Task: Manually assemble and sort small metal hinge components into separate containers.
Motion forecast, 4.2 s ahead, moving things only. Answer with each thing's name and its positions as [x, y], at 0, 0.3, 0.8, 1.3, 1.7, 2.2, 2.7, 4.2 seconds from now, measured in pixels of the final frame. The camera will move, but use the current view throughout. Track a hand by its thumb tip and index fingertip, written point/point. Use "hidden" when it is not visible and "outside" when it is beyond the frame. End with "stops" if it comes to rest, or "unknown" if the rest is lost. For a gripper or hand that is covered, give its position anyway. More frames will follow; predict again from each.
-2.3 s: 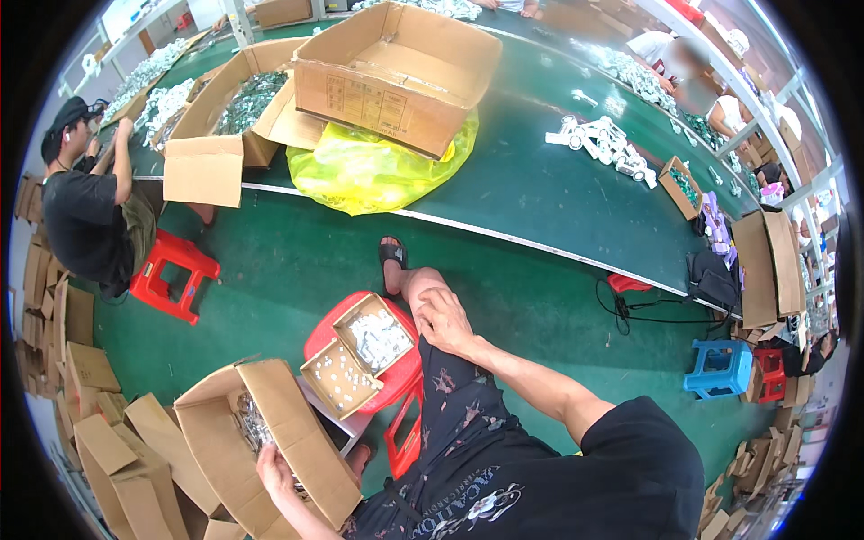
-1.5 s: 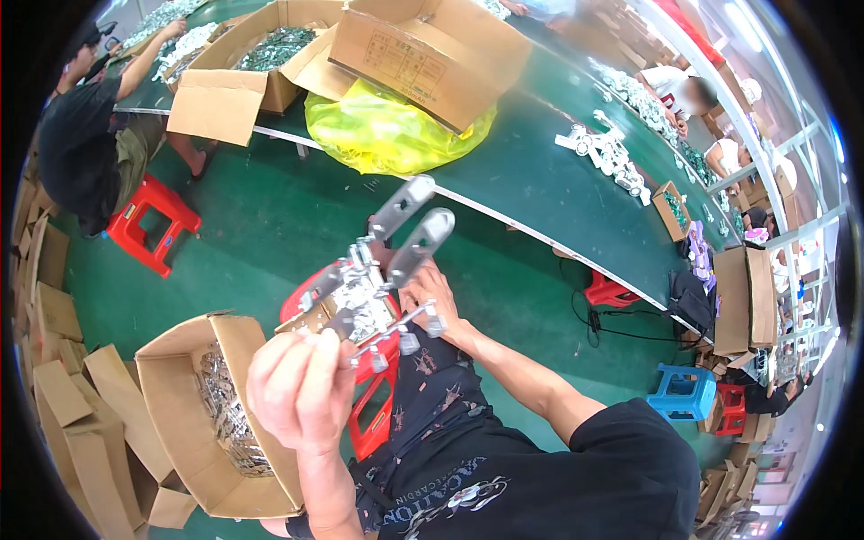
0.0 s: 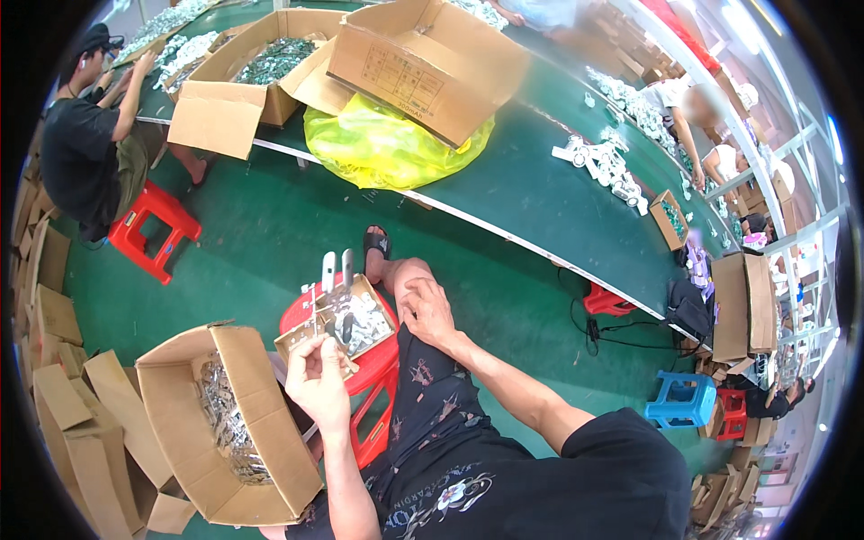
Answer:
grey sprue of hinge parts: [328, 304] [325, 323] [352, 338] [346, 355] [349, 366] [346, 387] [339, 389] [340, 409]
left hand: [328, 342]/[324, 339] [326, 357]/[324, 354] [343, 373]/[335, 367] [328, 380]/[322, 373] [331, 381]/[333, 377] [330, 387]/[330, 385] [316, 404]/[313, 400] [316, 416]/[316, 408]
right hand: [407, 308]/[407, 300] [399, 314]/[396, 304] [363, 330]/[356, 332] [352, 356]/[350, 352] [350, 377]/[355, 370] [345, 387]/[342, 380] [343, 384]/[343, 380] [341, 414]/[339, 406]

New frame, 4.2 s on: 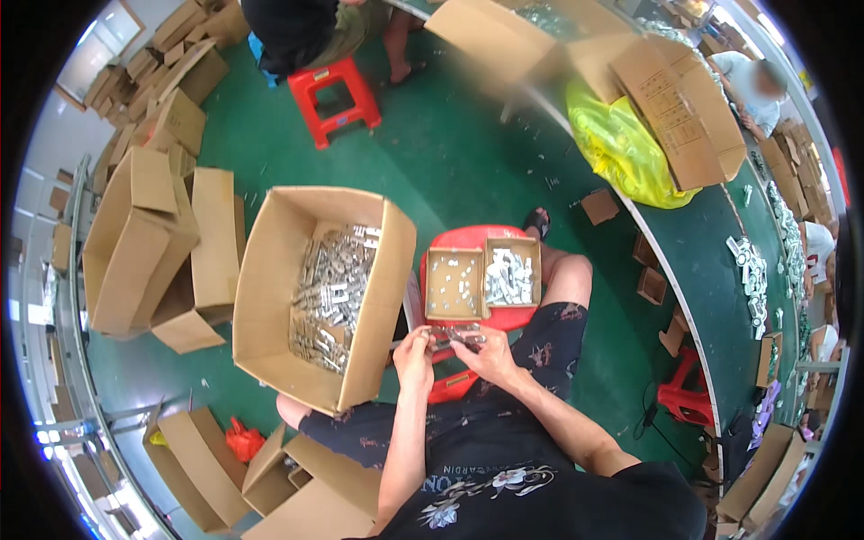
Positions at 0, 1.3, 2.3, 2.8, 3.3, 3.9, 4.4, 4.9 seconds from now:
grey sprue of hinge parts: [454, 337] [457, 323] [454, 358] [451, 349] [452, 348] stops
left hand: [425, 331]/[428, 324] [420, 334]/[418, 325] [441, 340]/[440, 333] [425, 334]/[430, 325] [404, 340]/[404, 339] [431, 339]/[430, 325] [441, 342]/[442, 336] [412, 334]/[417, 327]
right hand: [457, 342]/[459, 335] [456, 334]/[456, 336] [461, 362]/[471, 355] [459, 352]/[462, 345] [458, 350]/[464, 345] [461, 348]/[469, 348] [457, 354]/[470, 355] [460, 343]/[467, 347]

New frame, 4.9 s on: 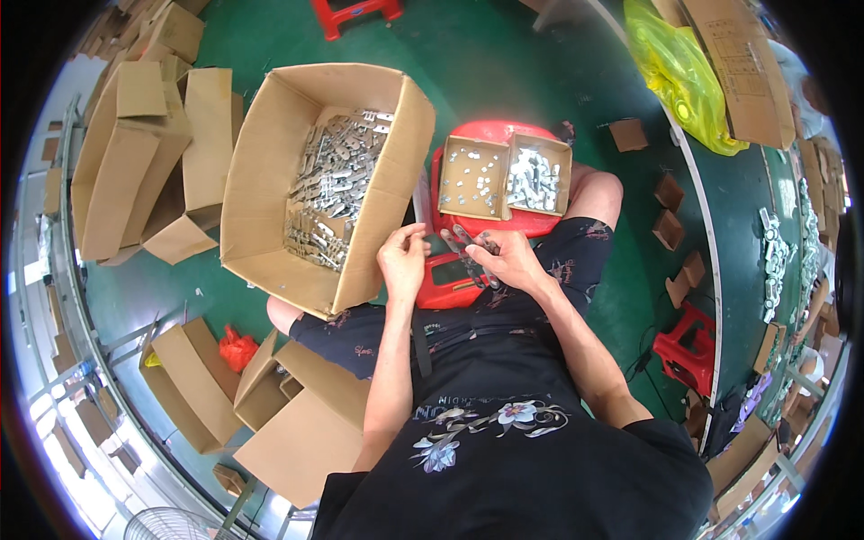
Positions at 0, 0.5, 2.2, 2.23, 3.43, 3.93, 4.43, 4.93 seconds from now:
grey sprue of hinge parts: [470, 254] [509, 207] [474, 184] [473, 184] [556, 188] [549, 179] [473, 185] [491, 186]
left hand: [418, 234]/[423, 227] [423, 245]/[423, 246] [448, 174]/[453, 172] [446, 173]/[449, 173] [549, 168]/[554, 172] [533, 178]/[533, 170] [448, 161]/[476, 170] [474, 165]/[480, 166]
right hand: [472, 248]/[480, 254] [519, 201]/[519, 210] [489, 174]/[486, 174] [489, 174]/[487, 173] [572, 179]/[564, 178] [574, 177]/[575, 174] [477, 182]/[481, 183] [502, 177]/[505, 178]

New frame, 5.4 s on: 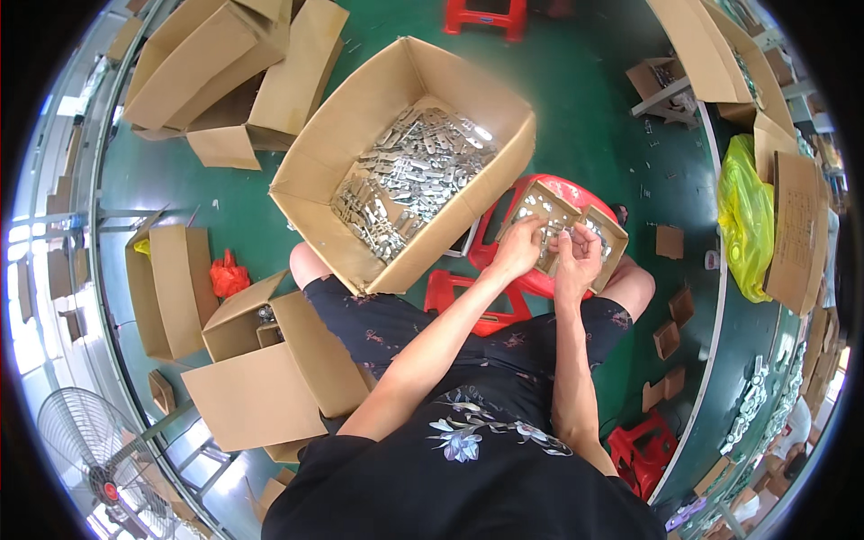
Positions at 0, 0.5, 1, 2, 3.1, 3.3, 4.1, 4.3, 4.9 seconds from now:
grey sprue of hinge parts: [553, 234] [487, 220] [460, 254] [482, 247] hidden hidden hidden hidden hidden
bunch of grey hinge part sprues: hidden hidden hidden [439, 194] [522, 242] [523, 245] [539, 249] [538, 249] [525, 261]
left hand: [538, 229]/[542, 218] [423, 203]/[423, 203] [378, 177]/[378, 178] [399, 185]/[396, 165] [490, 228]/[494, 225] [490, 231]/[496, 228] [486, 229]/[489, 225] [475, 228]/[482, 212] [501, 245]/[498, 238]
right hand: [567, 231]/[575, 224] [479, 222]/[490, 212] [474, 261]/[473, 250] [490, 214]/[493, 193] [531, 242]/[536, 235] [534, 249]/[539, 239] [549, 248]/[553, 241] [548, 250]/[551, 244] [530, 266]/[537, 255]

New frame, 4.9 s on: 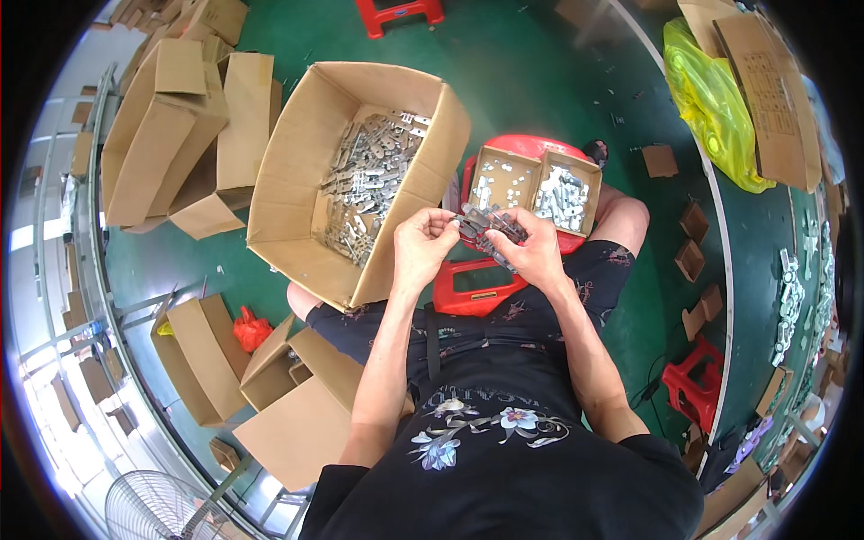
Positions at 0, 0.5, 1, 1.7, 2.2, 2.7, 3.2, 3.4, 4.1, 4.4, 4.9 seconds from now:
bunch of grey hinge part sprues: [486, 231] [485, 232] [486, 248] [503, 246] [519, 240] [553, 229] [571, 231] [571, 231] [569, 232] [555, 231] [544, 245]
left hand: [457, 224]/[454, 218] [437, 222]/[441, 211] [450, 239]/[456, 233] [477, 243]/[473, 238] [490, 229]/[491, 227] [532, 212]/[530, 211] [550, 216]/[555, 213] [548, 218]/[551, 215] [455, 214]/[457, 211] [421, 223]/[425, 224] [498, 217]/[499, 211]
right hand: [490, 234]/[495, 221] [491, 235]/[498, 223] [494, 239]/[495, 229] [508, 239]/[511, 223] [536, 231]/[535, 220] [576, 217]/[576, 217] [590, 224]/[593, 222] [593, 225]/[595, 223] [588, 224]/[588, 222] [575, 222]/[576, 220] [558, 233]/[561, 229]

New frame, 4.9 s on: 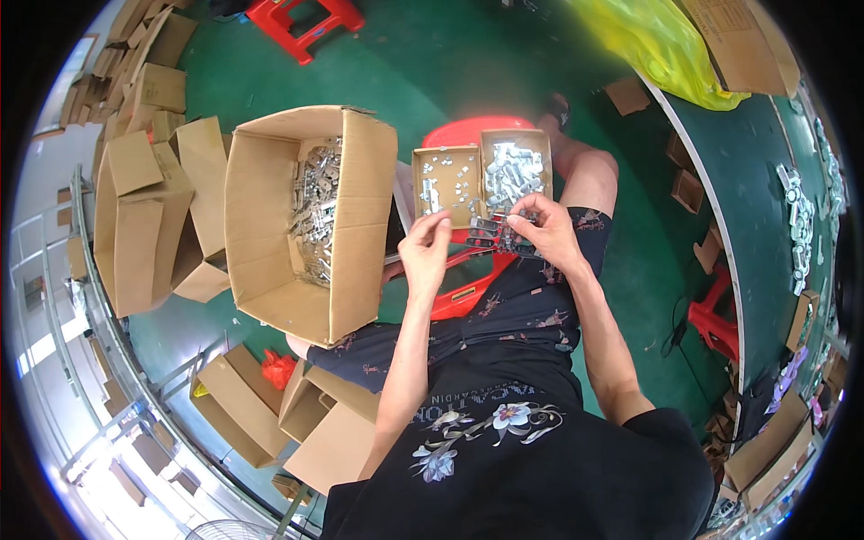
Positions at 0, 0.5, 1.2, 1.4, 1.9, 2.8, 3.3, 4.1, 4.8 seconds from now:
bunch of grey hinge part sprues: [499, 235] [498, 235] [488, 230] [486, 229] [497, 224] [493, 211] [494, 213] [501, 214] [514, 202]
left hand: [445, 220]/[446, 213] [471, 224]/[473, 218] [461, 219]/[463, 210] [445, 216]/[447, 209] [393, 238]/[392, 227] [494, 247]/[495, 239] [492, 236]/[491, 231] [484, 240]/[488, 233] [478, 241]/[486, 237]
right hand: [510, 218]/[513, 213] [506, 223]/[511, 218] [498, 228]/[504, 220] [500, 223]/[508, 215] [514, 206]/[516, 196] [497, 231]/[500, 222] [491, 229]/[496, 225] [498, 229]/[500, 223] [507, 211]/[509, 209]

